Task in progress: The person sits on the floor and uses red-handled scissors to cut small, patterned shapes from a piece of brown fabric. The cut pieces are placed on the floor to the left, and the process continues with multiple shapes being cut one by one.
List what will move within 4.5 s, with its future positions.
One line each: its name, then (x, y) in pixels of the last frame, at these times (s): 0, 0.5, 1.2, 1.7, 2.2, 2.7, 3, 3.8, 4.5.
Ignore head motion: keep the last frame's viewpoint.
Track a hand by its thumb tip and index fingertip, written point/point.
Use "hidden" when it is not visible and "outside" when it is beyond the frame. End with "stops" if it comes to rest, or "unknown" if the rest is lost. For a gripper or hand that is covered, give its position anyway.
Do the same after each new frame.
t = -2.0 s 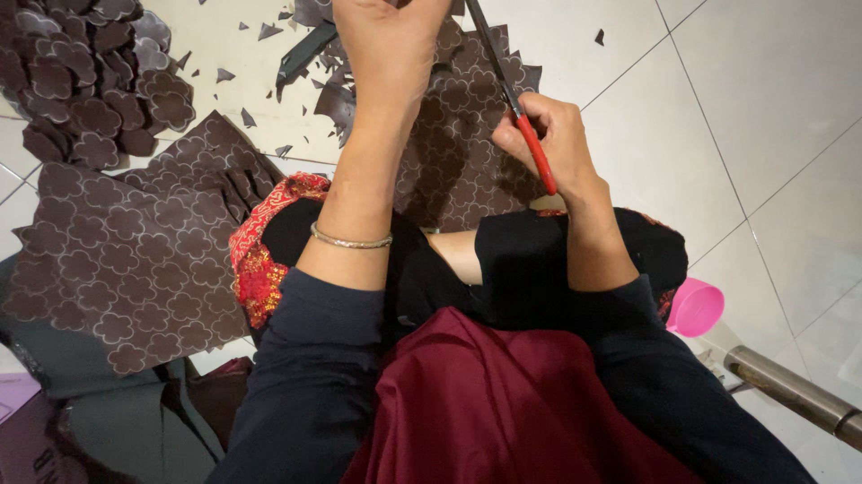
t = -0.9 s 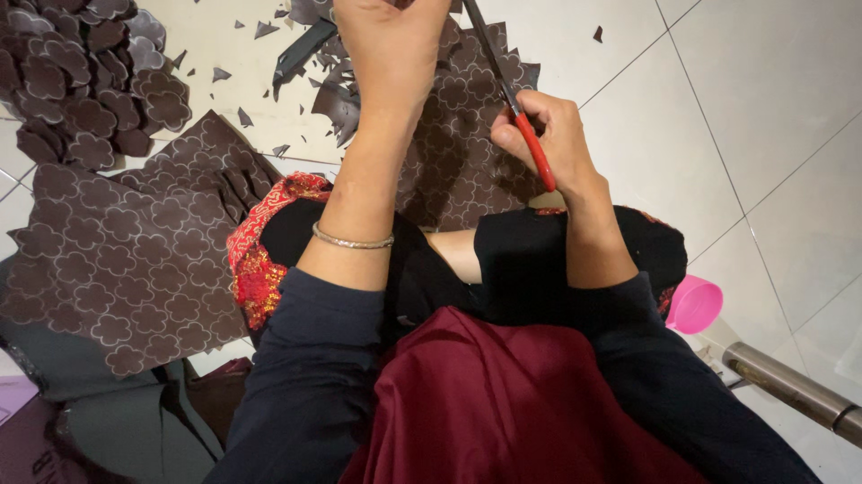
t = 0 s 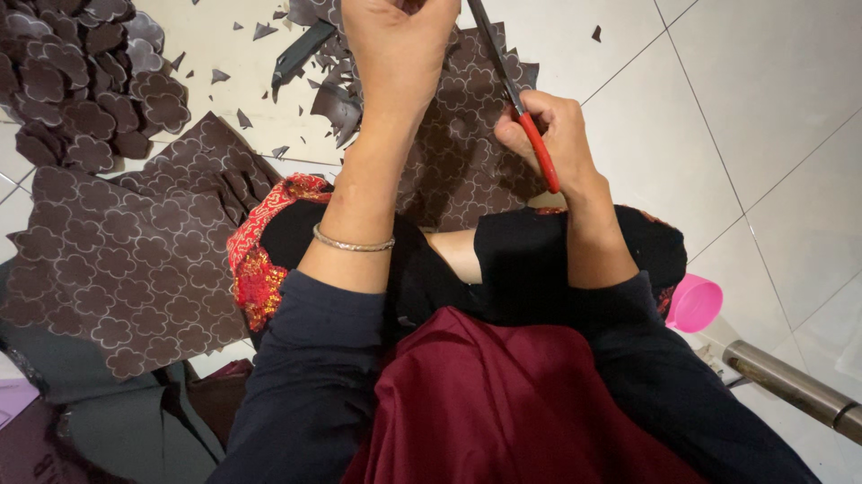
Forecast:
red-handled scissors: (517, 105) (527, 104) (530, 107) (532, 106) (543, 97) (578, 62) (613, 39) (552, 67) (540, 77)
small brown fabric flower piece: hidden hidden hidden hidden (464, 3) outside (553, 22) (503, 7) (511, 19)
left hand: outside/(437, 13) outside/(439, 16) outside/(447, 18) outside/(460, 1) outside outside (549, 46)/(547, 3) (512, 2)/outside (519, 13)/(518, 6)
right hand: (494, 125)/(506, 132) (509, 131)/(511, 137) (510, 129)/(514, 137) (518, 133)/(538, 145) (530, 124)/(542, 138) (536, 80)/(538, 67) (565, 48)/(572, 44) (562, 87)/(513, 84) (555, 105)/(509, 108)

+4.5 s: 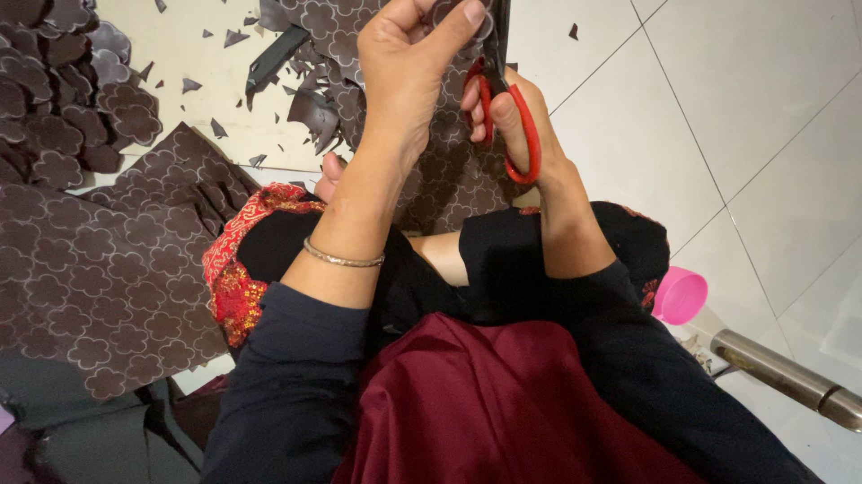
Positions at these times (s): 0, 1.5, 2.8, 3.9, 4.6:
small brown fabric flower piece: (462, 17) (446, 7) (462, 15) (465, 15) (471, 17)
right hand: (509, 103)/(472, 106) (513, 97)/(476, 101) (527, 111)/(483, 113) (523, 103)/(486, 118) (514, 105)/(471, 119)

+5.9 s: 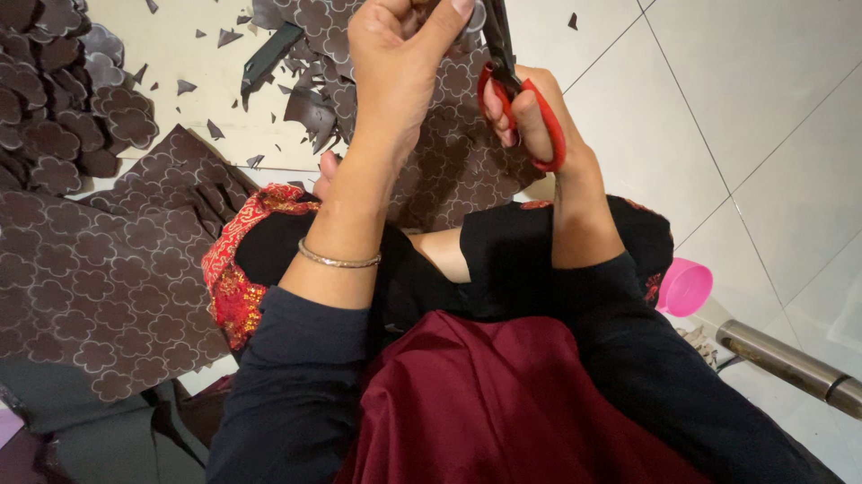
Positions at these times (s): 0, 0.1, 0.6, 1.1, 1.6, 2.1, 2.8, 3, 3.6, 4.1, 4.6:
red-handled scissors: (506, 75) (510, 76) (509, 77) (510, 78) (515, 80) (524, 82) (516, 73) (501, 77) (546, 63) (537, 56) (494, 75)
small brown fabric flower piece: (466, 17) (468, 18) (470, 20) (474, 19) (477, 21) (472, 26) (475, 27) (476, 26) (482, 42) (475, 29) (467, 27)
left hand: outside/(462, 3) outside/(463, 2) (468, 1)/(465, 5) (468, 3)/(470, 4) (469, 3)/(472, 4) (472, 6)/(461, 21) (469, 8)/(463, 3) (468, 8)/(463, 11) (480, 53)/(485, 16) (482, 28)/(487, 21) (469, 15)/(464, 1)
right hand: (533, 103)/(502, 119) (538, 105)/(506, 118) (531, 112)/(500, 117) (541, 106)/(498, 121) (546, 105)/(509, 125) (557, 108)/(531, 134) (540, 99)/(495, 108) (519, 105)/(484, 114) (510, 74)/(506, 80) (525, 74)/(502, 79) (513, 108)/(462, 94)

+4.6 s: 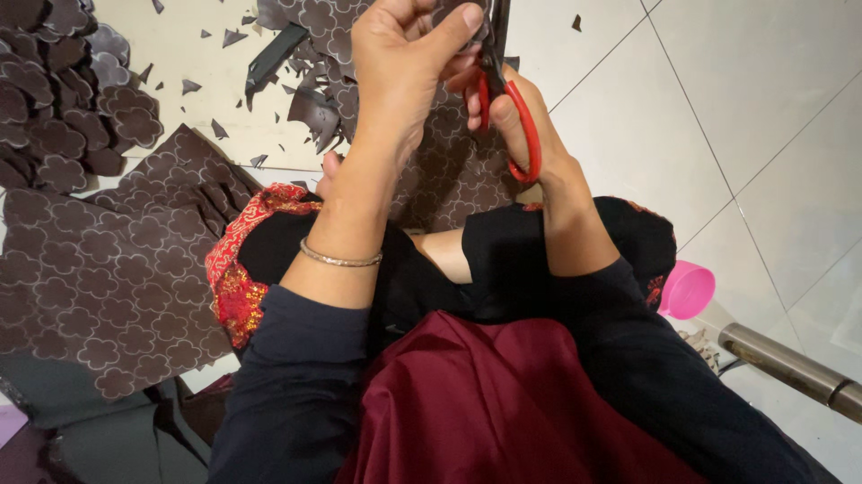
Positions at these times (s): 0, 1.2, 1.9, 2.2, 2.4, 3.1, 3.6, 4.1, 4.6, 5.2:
red-handled scissors: (493, 73) (498, 77) (504, 79) (505, 79) (507, 80) (513, 83) (535, 61) (549, 59) (564, 46) (548, 48)
small brown fabric flower piece: (466, 24) (470, 29) (471, 30) (471, 30) (470, 30) (463, 28) (460, 24) (496, 47) (510, 77) (496, 60)
left hand: (467, 12)/outside (471, 15)/outside (475, 17)/(472, 7) (478, 18)/(473, 11) (477, 20)/(472, 14) (474, 23)/(464, 23) (472, 26)/(462, 25) (497, 54)/(493, 43) (517, 95)/(508, 82) (487, 47)/(486, 69)
right hand: (511, 106)/(461, 92) (530, 109)/(478, 111) (540, 117)/(477, 113) (544, 119)/(486, 115) (543, 117)/(498, 119) (537, 112)/(519, 125) (525, 84)/(499, 79) (511, 70)/(517, 71) (531, 59)/(528, 63) (512, 61)/(518, 65)

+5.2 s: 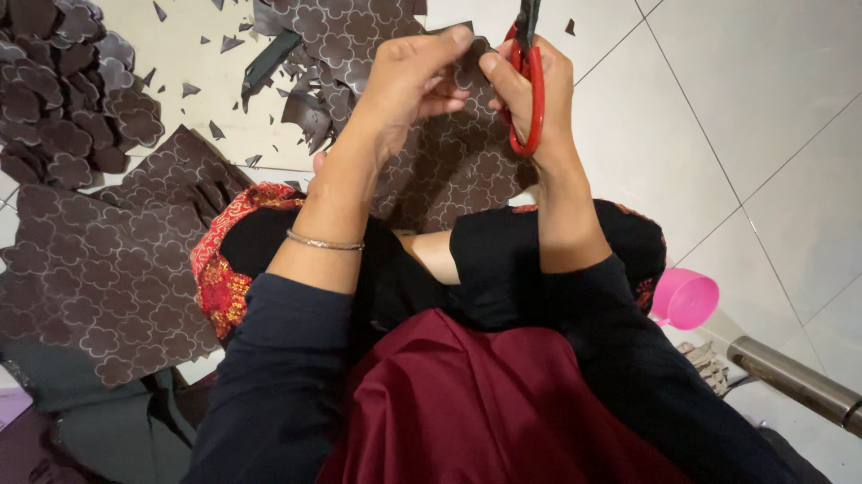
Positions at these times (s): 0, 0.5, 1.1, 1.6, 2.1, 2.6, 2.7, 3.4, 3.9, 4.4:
red-handled scissors: (524, 43) (517, 45) (500, 82) (496, 79) (497, 56) (505, 53) (505, 54) stops
small brown fabric flower piece: (471, 55) (457, 58) (451, 57) (450, 56) (446, 49) (455, 50) (455, 49) (462, 41) (434, 53) (453, 48)
left hand: (460, 41)/(462, 64) (447, 48)/(455, 42) (442, 41)/(445, 43) (440, 39)/(438, 51) (437, 28)/(436, 53) (442, 23)/(443, 53) (438, 22)/(444, 50) (450, 52)/(444, 49) (436, 38)/(442, 27) (453, 44)/(451, 35)
right hand: (488, 56)/(496, 61) (492, 56)/(490, 74) (488, 100)/(491, 122) (487, 92)/(495, 123) (462, 71)/(466, 76) (472, 68)/(475, 74) stops

